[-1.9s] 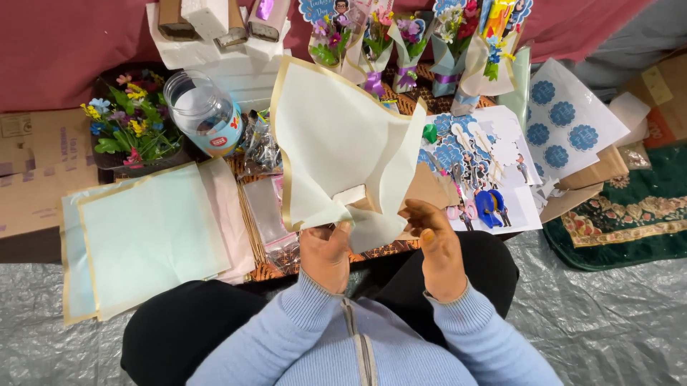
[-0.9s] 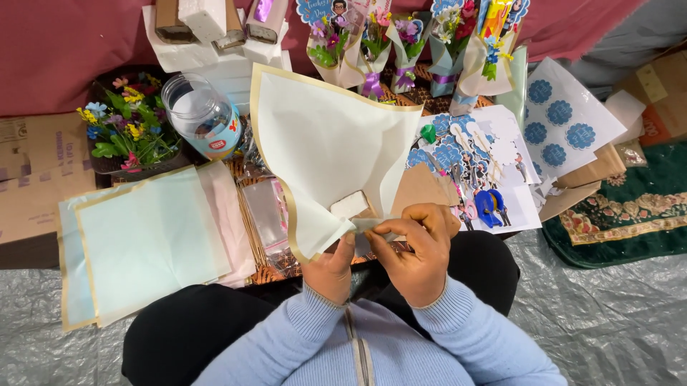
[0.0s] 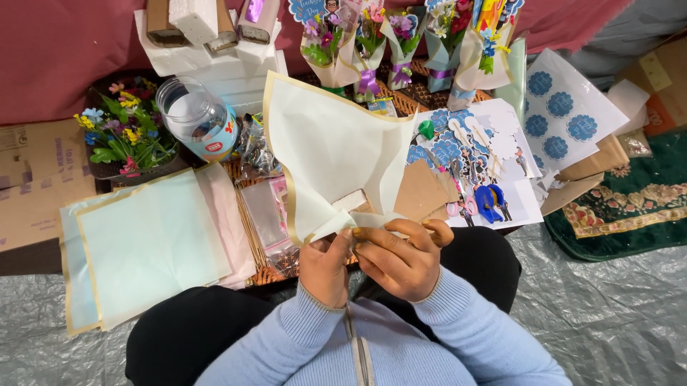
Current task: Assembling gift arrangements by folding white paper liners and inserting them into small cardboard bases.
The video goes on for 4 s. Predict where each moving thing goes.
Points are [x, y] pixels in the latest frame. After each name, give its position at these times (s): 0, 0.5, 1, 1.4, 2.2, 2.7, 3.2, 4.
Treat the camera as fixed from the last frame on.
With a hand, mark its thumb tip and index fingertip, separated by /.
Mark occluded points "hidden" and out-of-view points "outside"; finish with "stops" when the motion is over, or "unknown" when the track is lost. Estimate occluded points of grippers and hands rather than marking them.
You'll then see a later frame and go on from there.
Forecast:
gold-edged white paper wrapper with cardboard base: [338, 163] [339, 171] [340, 171] [336, 176] [329, 178] [319, 179] [329, 174] [329, 180]
left hand: [349, 227]/[348, 232] [345, 232]/[342, 225] [355, 231]/[340, 219] [346, 234]/[333, 217] [347, 236]/[341, 234] [340, 233]/[336, 249] [346, 240]/[331, 221] [350, 242]/[329, 219]
right hand: [353, 255]/[357, 249] [359, 258]/[357, 243] [360, 258]/[356, 245] [378, 281]/[381, 264] [377, 235]/[376, 223] [355, 254]/[362, 224] [373, 224]/[383, 206] [367, 229]/[374, 220]

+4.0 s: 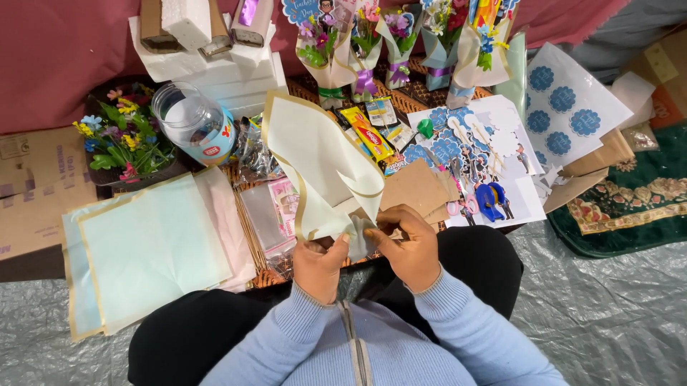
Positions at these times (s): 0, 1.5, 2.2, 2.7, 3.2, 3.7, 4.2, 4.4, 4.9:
gold-edged white paper wrapper with cardboard base: [327, 180] [336, 183] [337, 182] [337, 182] [338, 186] [341, 189] [339, 187] stops
right hand: [366, 228]/[373, 219] [363, 228]/[371, 233] [364, 233]/[375, 223] [365, 226]/[372, 235] [368, 232]/[371, 235] [369, 235]/[371, 244] [369, 234]/[371, 238] [368, 232]/[368, 233] [363, 232]/[365, 231]

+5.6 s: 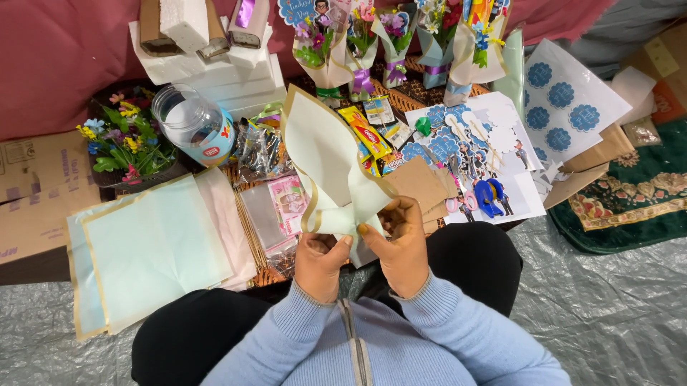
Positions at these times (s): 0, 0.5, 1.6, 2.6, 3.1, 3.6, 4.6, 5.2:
gold-edged white paper wrapper with cardboard base: [335, 180] [346, 186] [338, 195] [342, 205] [351, 225] [348, 231] [273, 189] [292, 191]
left hand: [352, 242]/[336, 222] [352, 246]/[342, 226] [355, 250]/[339, 228] [344, 259]/[330, 232] [350, 278]/[341, 255] [346, 282]/[341, 261] [306, 240]/[304, 229] [333, 247]/[324, 228]
right hand: [358, 227]/[383, 211] [364, 232]/[364, 212] [357, 243]/[354, 221] [389, 217]/[388, 203] [358, 249]/[379, 262] [356, 258]/[379, 260] [332, 258]/[330, 236] [342, 241]/[338, 225]

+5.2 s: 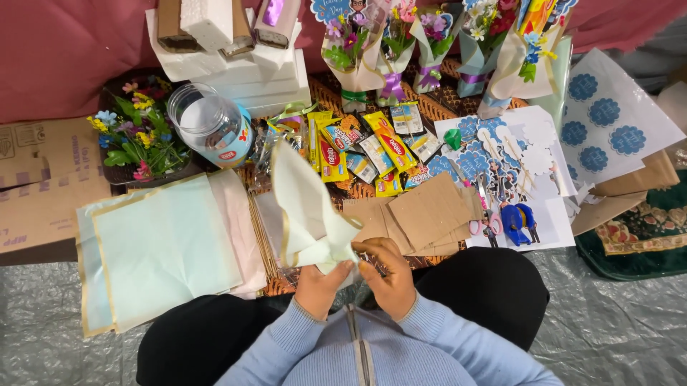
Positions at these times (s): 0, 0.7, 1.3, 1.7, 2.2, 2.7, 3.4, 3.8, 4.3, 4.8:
gold-edged white paper wrapper with cardboard base: [313, 220] [350, 248] [314, 245] [272, 224] [229, 228] [205, 233] [183, 240] [183, 240] [203, 239] [197, 239]
left hand: [347, 266]/[338, 244] [336, 295]/[327, 273] [321, 287]/[312, 267] [290, 259]/[294, 248] [220, 251]/[213, 251] [188, 249]/[193, 249] [156, 276]/[150, 274] [191, 276]/[179, 271] [211, 235]/[200, 242] [222, 227]/[213, 257]
right hand: [359, 265]/[355, 245] [369, 232]/[399, 181] [341, 198]/[349, 182] [350, 213]/[345, 216] [282, 259]/[287, 228] [262, 253]/[263, 236] [349, 220]/[341, 211] [433, 202]/[427, 195] [304, 283]/[290, 266] [248, 281]/[255, 243]

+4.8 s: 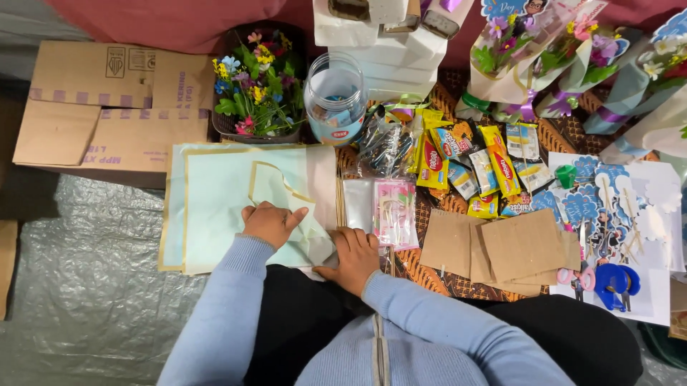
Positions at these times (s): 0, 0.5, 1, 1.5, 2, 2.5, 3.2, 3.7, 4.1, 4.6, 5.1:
gold-edged white paper wrapper with cardboard base: [292, 218] [291, 217] [291, 217] [289, 215] [287, 219] [285, 218] [299, 206] [340, 202] [366, 217] [386, 273] [380, 240]
left hand: [306, 208]/[285, 233] [307, 205]/[290, 235] [311, 209]/[296, 230] [311, 206]/[296, 233] [307, 204]/[293, 230] [309, 208]/[297, 229] [344, 248]/[324, 223] [361, 260]/[350, 240] [369, 278]/[354, 250] [366, 299]/[355, 270] [362, 290]/[354, 266]
right hand: [315, 267]/[331, 232] [318, 262]/[326, 227] [320, 263]/[324, 226] [317, 265]/[325, 226] [313, 255]/[324, 221] [314, 250]/[324, 221] [326, 250]/[342, 210] [361, 251]/[362, 228] [434, 239]/[433, 204] [387, 265]/[390, 241] [469, 213]/[470, 215]

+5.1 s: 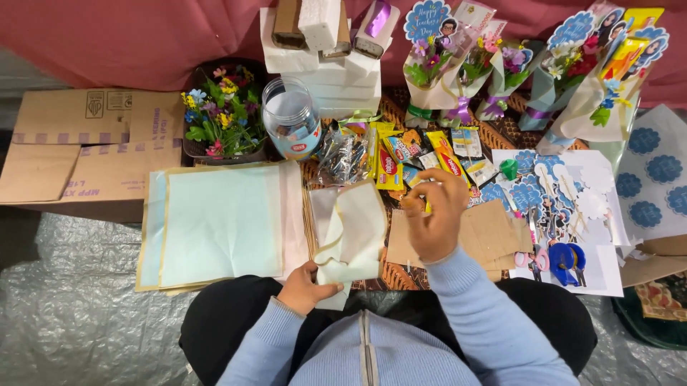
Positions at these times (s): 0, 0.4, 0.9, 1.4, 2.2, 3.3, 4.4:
gold-edged white paper wrapper with cardboard base: [350, 241] [294, 226] [254, 211] stops
long yellow wafer packet: [448, 158] [448, 158] [448, 158] [448, 158] [468, 161] [466, 173] [466, 173]
left hand: [337, 289]/[329, 269] [303, 269]/[302, 263] [251, 241]/[203, 245] [380, 266]/[384, 259] [436, 177]/[425, 184] [409, 156]/[398, 131] [438, 174]/[420, 153]
right hand: [405, 196]/[411, 201] [441, 212]/[435, 211] [460, 187]/[461, 181] [456, 192]/[447, 166] [472, 178]/[469, 172] [478, 185]/[482, 177] [470, 206]/[463, 203]

